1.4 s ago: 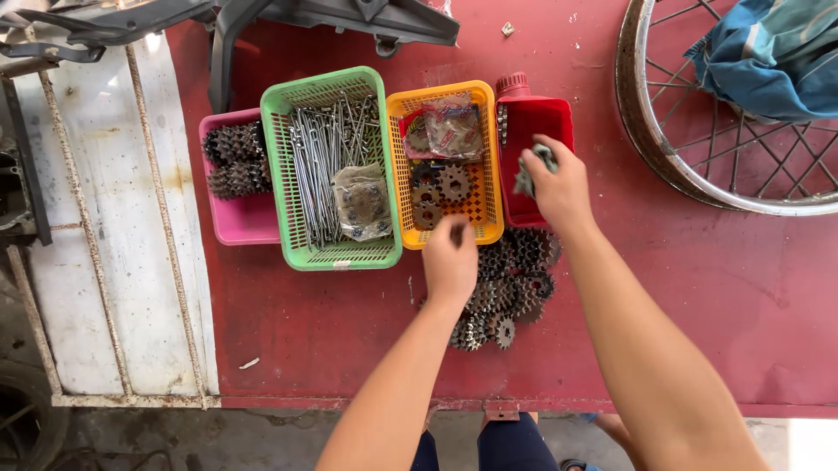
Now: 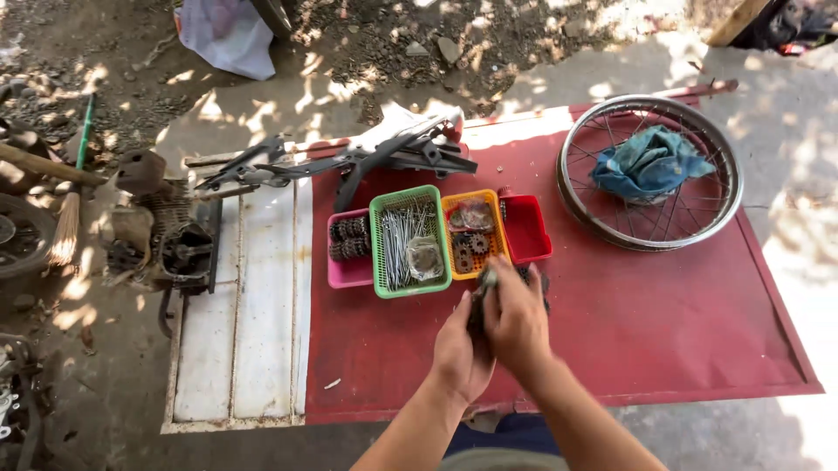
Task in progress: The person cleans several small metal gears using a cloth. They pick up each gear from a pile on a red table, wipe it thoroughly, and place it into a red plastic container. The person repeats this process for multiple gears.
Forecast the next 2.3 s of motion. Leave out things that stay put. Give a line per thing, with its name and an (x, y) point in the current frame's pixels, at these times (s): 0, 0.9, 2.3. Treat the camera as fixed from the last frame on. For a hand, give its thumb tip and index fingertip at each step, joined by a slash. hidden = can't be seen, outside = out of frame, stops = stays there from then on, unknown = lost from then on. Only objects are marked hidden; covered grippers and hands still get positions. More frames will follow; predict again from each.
small dark metal gear: (477, 314) (505, 339) (535, 388)
small grey-green cloth: (488, 281) (530, 329) (589, 394)
left hand: (467, 296)/(495, 284) (466, 316)/(503, 303) (541, 391)/(542, 359)
right hand: (492, 292)/(492, 264) (545, 326)/(524, 313) (554, 387)/(551, 373)

